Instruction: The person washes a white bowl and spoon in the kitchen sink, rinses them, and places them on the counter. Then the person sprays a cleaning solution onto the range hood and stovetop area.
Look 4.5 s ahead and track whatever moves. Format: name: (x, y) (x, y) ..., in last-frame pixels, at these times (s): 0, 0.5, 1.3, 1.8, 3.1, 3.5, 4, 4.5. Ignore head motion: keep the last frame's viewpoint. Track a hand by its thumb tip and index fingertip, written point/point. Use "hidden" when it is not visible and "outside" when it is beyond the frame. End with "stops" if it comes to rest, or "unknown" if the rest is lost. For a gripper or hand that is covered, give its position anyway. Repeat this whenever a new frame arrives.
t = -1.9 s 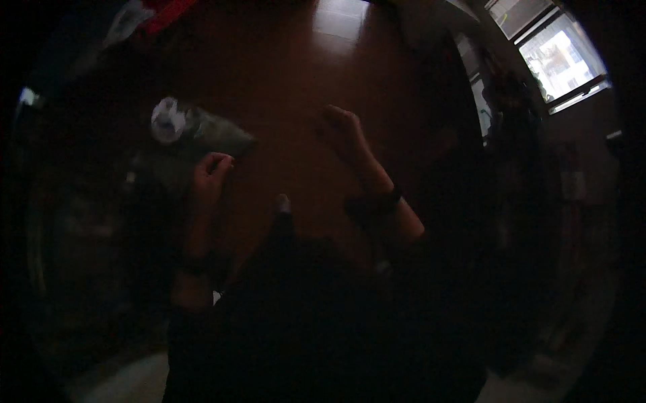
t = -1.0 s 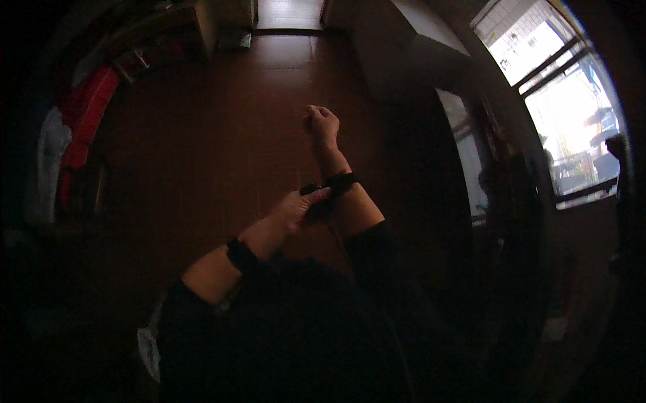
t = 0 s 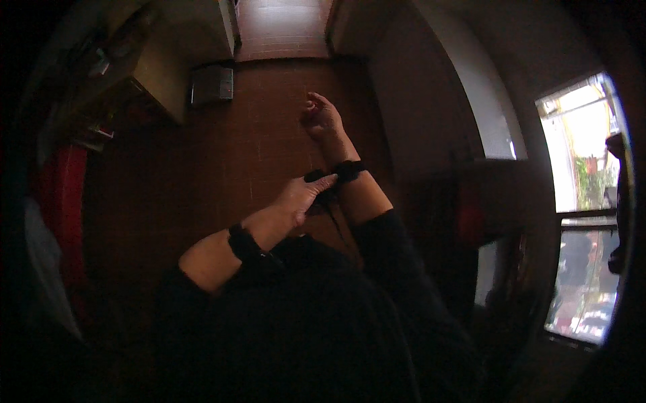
left hand: (335, 173)/(333, 181) (313, 37)/(313, 51) outside outside outside outside outside outside
right hand: (311, 93)/(310, 92) (301, 13)/(301, 16) outside outside outside outside outside outside

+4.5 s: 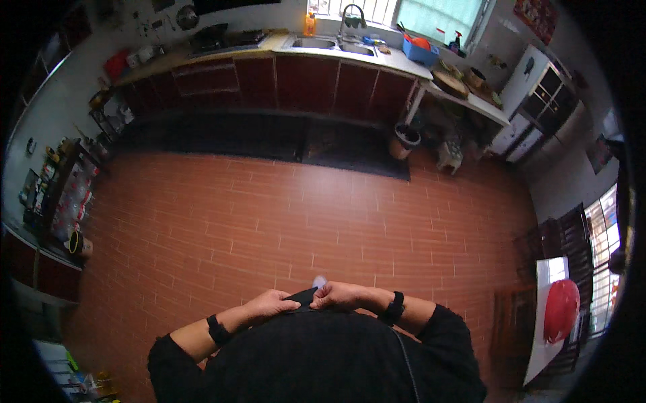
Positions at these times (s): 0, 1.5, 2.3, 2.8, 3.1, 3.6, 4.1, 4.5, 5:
left hand: (299, 308)/(299, 310) (303, 42)/(304, 43) (316, 31)/(315, 33) (322, 39)/(321, 39) (337, 39)/(337, 41) (341, 42)/(342, 43) (355, 42)/(356, 48) (363, 44)/(362, 49) (363, 46)/(363, 51)
right hand: (309, 310)/(317, 313) (308, 41)/(305, 49) (315, 35)/(314, 39) (365, 41)/(363, 42) (374, 41)/(372, 43) (368, 56)/(366, 63) (363, 52)/(361, 52) (358, 47)/(357, 48) (353, 53)/(354, 54)

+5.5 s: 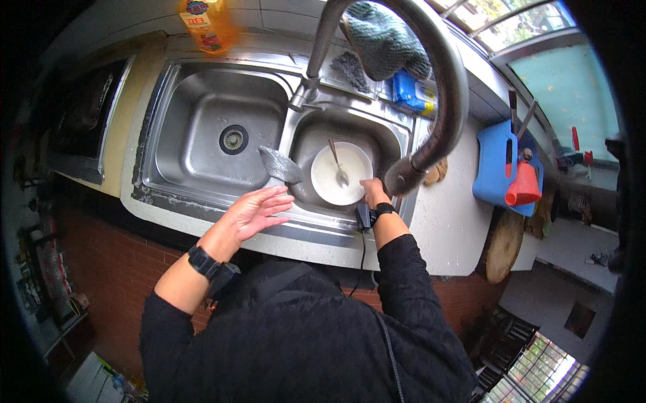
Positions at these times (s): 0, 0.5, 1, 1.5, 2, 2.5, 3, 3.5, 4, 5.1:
white bowl: (341, 173) (339, 165) (343, 178) (291, 176) (206, 139) (194, 131) (179, 110) (162, 67) (166, 30) (188, 131)
metal spoon: (337, 164) (336, 160) (335, 168) (293, 161) (227, 128) (228, 139) (244, 147) stops
curved steel faucet spout: (442, 55) (442, 55) (442, 55) (425, 64) (205, 19) (177, 25) stops
left hand: (277, 188)/(286, 192) (270, 186)/(278, 187) (309, 181)/(322, 175) (253, 182)/(273, 169) (174, 144)/(194, 130) (172, 134)/(180, 116) (169, 134)/(165, 93) (129, 78)/(150, 68) (131, 43)/(153, 36) (155, 133)/(172, 128)
right hand: (357, 182)/(359, 181) (359, 182)/(360, 182) (374, 199)/(371, 200) (388, 183)/(389, 160) (194, 123)/(213, 89) (252, 156)/(260, 144) (282, 89)/(277, 71) (229, 45)/(212, 8) (183, 6)/outside (287, 173)/(307, 162)

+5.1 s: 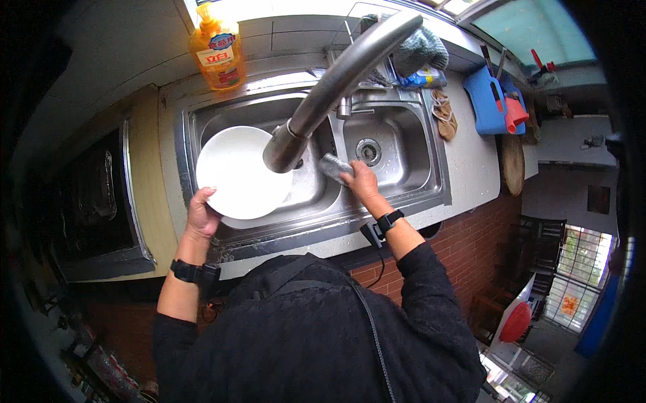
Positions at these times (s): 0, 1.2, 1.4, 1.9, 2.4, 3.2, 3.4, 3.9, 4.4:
white bowl: (243, 172) (280, 177) (278, 181) (284, 169) (278, 158) (251, 151) (250, 158) (265, 155) (262, 165)
gray scouring pad: (336, 168) (272, 178) (285, 177) (259, 170) (282, 173) (256, 177) (272, 171) (256, 180) (282, 177)
left hand: (211, 188)/(223, 176) (249, 175)/(260, 168) (248, 175)/(261, 170) (248, 169)/(260, 163) (245, 156)/(262, 152) (223, 161)/(237, 156) (231, 160)/(250, 159) (241, 167)/(246, 162) (244, 167)/(258, 167)
right hand: (341, 174)/(351, 159) (291, 183)/(293, 176) (284, 200)/(282, 185) (269, 188)/(257, 166) (268, 209)/(261, 187) (264, 190)/(259, 185) (270, 195)/(267, 192) (267, 196)/(264, 193) (282, 195)/(273, 193)

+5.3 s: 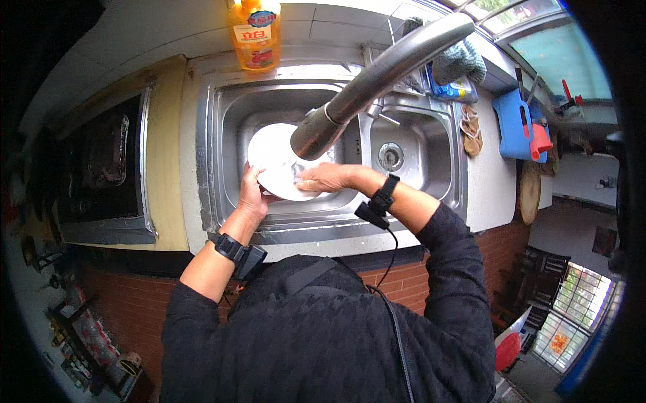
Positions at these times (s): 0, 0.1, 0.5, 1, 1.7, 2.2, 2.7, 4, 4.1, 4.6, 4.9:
white bowl: (289, 161) (295, 164) (300, 165) (295, 163) (288, 152) (296, 162) (300, 176) (290, 163) (292, 169) (283, 156) (278, 156)
gray scouring pad: (301, 175) (301, 165) (307, 168) (315, 171) (327, 184) (282, 162) hidden (277, 154) hidden hidden hidden
left hand: (261, 164)/(272, 160) (265, 167)/(279, 165) (268, 163)/(287, 164) (254, 143)/(284, 153) (259, 152)/(265, 144) (297, 172)/(300, 165) (299, 186)/(303, 181) (293, 175)/(296, 167) (287, 173)/(290, 166) (257, 158)/(265, 145) (250, 156)/(259, 146)
right hand: (296, 185)/(295, 183) (300, 181)/(292, 168) (295, 175)/(285, 157) (306, 178)/(300, 168) (327, 153)/(314, 160) (289, 160)/(284, 141) (289, 153)/(291, 138) (283, 150)/(280, 124) (293, 137)/(293, 120) (319, 134)/(311, 123) (322, 139)/(310, 134)

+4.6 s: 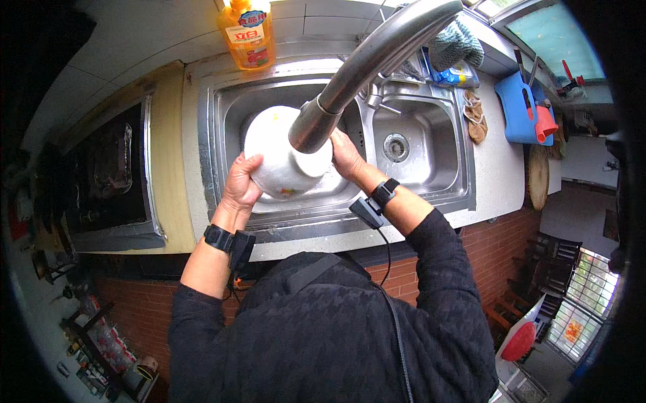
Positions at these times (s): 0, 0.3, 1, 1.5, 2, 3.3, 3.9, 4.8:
white bowl: (286, 152) (281, 153) (284, 153) (282, 148) (310, 166) (307, 175) (282, 151) (294, 153)
gray scouring pad: hidden hidden hidden (311, 178) (359, 184) (286, 169) (294, 167) (271, 168)
left hand: (259, 156)/(267, 143) (252, 154)/(261, 144) (258, 153)/(265, 144) (304, 180)/(305, 175) (279, 159)/(276, 145) (270, 163)/(285, 171) (260, 151)/(270, 153) (262, 161)/(264, 156)
right hand: (320, 128)/(312, 118) (324, 133)/(312, 129) (314, 127)/(300, 128) (306, 153)/(295, 159) (341, 174)/(333, 168) (291, 185)/(285, 157) (299, 186)/(290, 181) (293, 197)/(282, 186)

